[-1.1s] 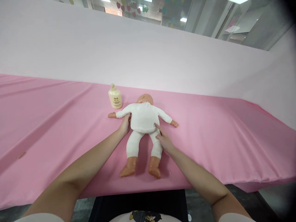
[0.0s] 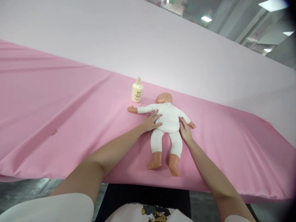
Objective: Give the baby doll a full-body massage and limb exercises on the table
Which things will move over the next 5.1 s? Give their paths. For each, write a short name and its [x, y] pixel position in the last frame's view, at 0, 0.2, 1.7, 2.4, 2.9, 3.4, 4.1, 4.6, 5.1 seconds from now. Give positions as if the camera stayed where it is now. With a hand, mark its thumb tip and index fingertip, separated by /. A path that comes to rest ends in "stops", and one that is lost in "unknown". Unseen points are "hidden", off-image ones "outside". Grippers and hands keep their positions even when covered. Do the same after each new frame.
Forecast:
left hand: [163, 125]/[163, 117] [158, 117]/[159, 116] [146, 103]/[157, 106] [144, 102]/[156, 103] unknown
right hand: [180, 123]/[178, 118] [181, 118]/[177, 115] [133, 81]/[129, 82] [139, 101]/[142, 90] [137, 106]/[139, 96] [153, 106]/[156, 99] [167, 127]/[162, 122] [177, 121]/[176, 114] [174, 122]/[172, 113]

